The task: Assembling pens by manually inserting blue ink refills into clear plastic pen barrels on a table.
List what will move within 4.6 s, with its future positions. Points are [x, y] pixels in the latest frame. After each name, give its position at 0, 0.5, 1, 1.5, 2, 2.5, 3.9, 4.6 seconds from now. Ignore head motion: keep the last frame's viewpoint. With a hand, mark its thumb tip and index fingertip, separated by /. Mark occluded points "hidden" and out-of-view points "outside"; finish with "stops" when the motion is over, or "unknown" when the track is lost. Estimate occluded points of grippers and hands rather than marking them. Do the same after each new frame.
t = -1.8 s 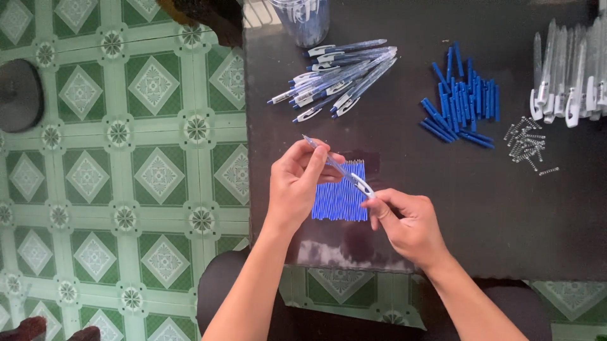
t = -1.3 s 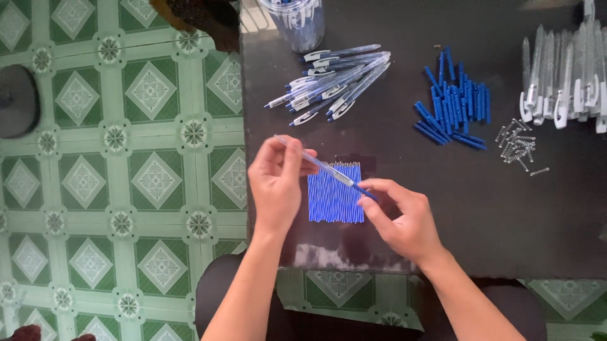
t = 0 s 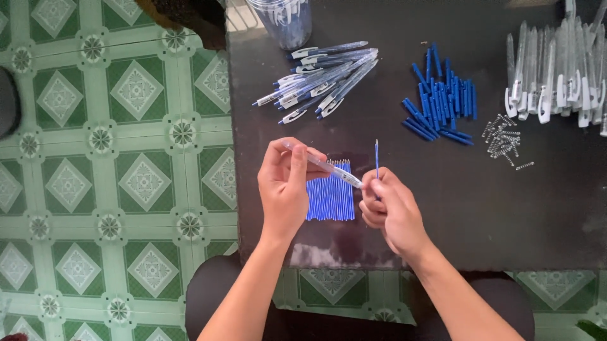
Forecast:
clear pen barrel with white clip: [322, 164] [320, 161] [246, 144] [250, 152] [254, 159] [257, 167] [324, 177] [329, 177]
thin blue ink refill: [377, 165] [372, 171] [559, 142] [350, 180] [356, 184] [362, 187] hidden hidden
blue plastic plunger tube: hidden hidden hidden hidden hidden hidden [360, 183] [446, 115]
left hand: [297, 145]/[304, 151] [297, 146]/[304, 148] [211, 132]/[222, 135] [355, 176]/[353, 183] [356, 183]/[354, 183] [268, 134]/[278, 144] [351, 182]/[347, 176] [312, 157]/[326, 142]
right hand: [374, 183]/[363, 187] [361, 184]/[348, 190] [535, 135]/[529, 138] [362, 196]/[351, 205] [362, 200]/[358, 197] [365, 193]/[365, 183] [365, 190]/[359, 181] [377, 180]/[371, 172]

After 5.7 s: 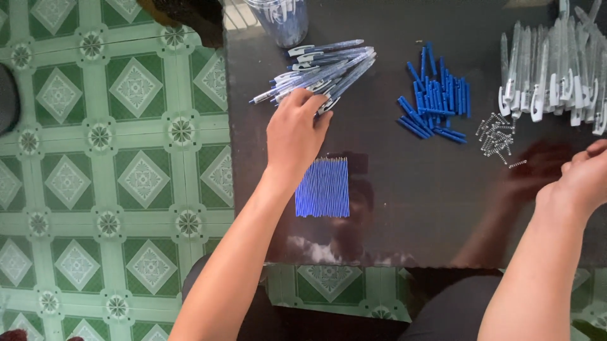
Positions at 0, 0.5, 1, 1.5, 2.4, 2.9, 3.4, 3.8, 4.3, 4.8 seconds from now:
clear pen barrel with white clip: [347, 85] [352, 91] [319, 160] [314, 168] [306, 165] [312, 167] [255, 172] [291, 174] [320, 190] [276, 182]
thin blue ink refill: hidden hidden hidden hidden hidden hidden [348, 183] [346, 189] [378, 194] [524, 130]
left hand: [326, 112]/[324, 104] [323, 117]/[322, 121] [334, 192]/[329, 173] [292, 153]/[302, 145] [286, 145]/[289, 147] [296, 151]/[297, 152] [220, 139]/[235, 140] [324, 165]/[320, 174] [353, 198]/[350, 198] [293, 155]/[299, 163]
right hand: [604, 148]/[594, 156] [596, 149]/[589, 169] [343, 197]/[339, 200] [354, 194]/[346, 212] [346, 193]/[347, 196] [350, 195]/[339, 198] [363, 194]/[347, 194] [359, 199]/[342, 193] [352, 215]/[350, 193] [481, 137]/[512, 124]

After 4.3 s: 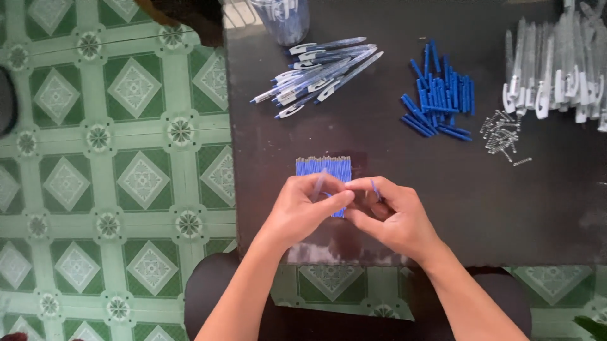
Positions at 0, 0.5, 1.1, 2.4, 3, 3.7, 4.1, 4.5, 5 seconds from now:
clear pen barrel with white clip: [318, 188] [273, 180] [295, 173] [348, 203] [285, 170] [324, 178] hidden hidden hidden
thin blue ink refill: [377, 191] [522, 126] hidden hidden hidden hidden hidden hidden hidden
left hand: [352, 195]/[348, 195] [291, 153]/[297, 160] [330, 171]/[328, 169] [371, 222]/[370, 203] [303, 155]/[317, 148] [307, 155]/[340, 152] [291, 111]/[288, 99] [292, 97]/[295, 89] [331, 180]/[321, 152]
right hand: [351, 212]/[348, 190] [479, 133]/[511, 119] [347, 195]/[339, 190] [402, 179]/[359, 159] [465, 121]/[470, 127] [352, 205]/[342, 198] [599, 144]/[596, 143] [599, 147]/[597, 149] [345, 193]/[340, 194]

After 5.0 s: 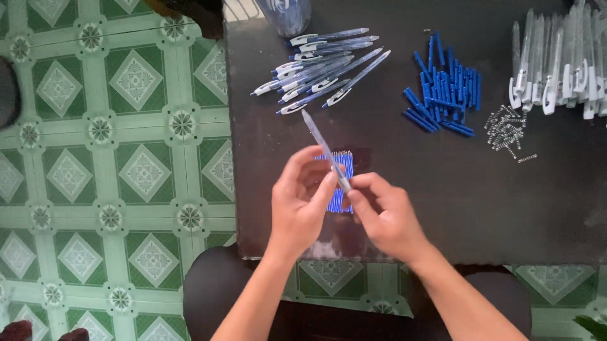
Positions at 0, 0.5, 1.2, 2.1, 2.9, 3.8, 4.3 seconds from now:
clear pen barrel with white clip: [326, 152] [316, 159] [311, 160] [297, 155] [301, 158] [293, 159] [320, 179]
thin blue ink refill: hidden hidden hidden hidden hidden [347, 188] [369, 192]
left hand: [334, 176]/[324, 148] [303, 148]/[310, 143] [303, 148]/[306, 149] [281, 142]/[294, 136] [288, 148]/[298, 140] [321, 161]/[323, 161] [354, 198]/[344, 201]
right hand: [348, 190]/[343, 191] [359, 187]/[349, 196] [349, 188]/[342, 194] [350, 189]/[345, 217] [350, 193]/[336, 196] [357, 195]/[342, 196] [349, 215]/[346, 190]

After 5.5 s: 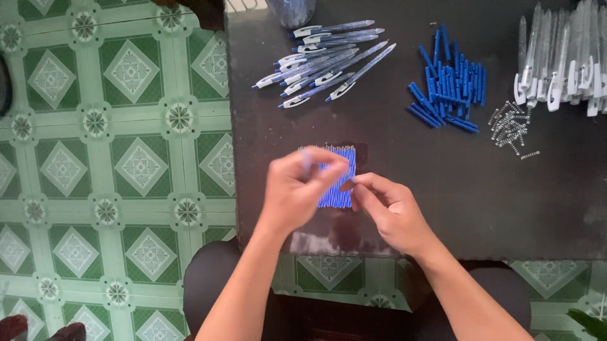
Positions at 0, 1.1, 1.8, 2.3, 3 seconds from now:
clear pen barrel with white clip: [306, 166] [254, 155] [347, 188] [302, 162] [325, 167]
left hand: [342, 165]/[344, 162] [274, 131]/[289, 137] [367, 201]/[363, 192] [344, 164]/[335, 146] [314, 149]/[331, 140]
right hand: [358, 184]/[344, 194] [367, 183]/[363, 173] [381, 187]/[362, 159] [383, 157]/[385, 156] [350, 191]/[344, 183]

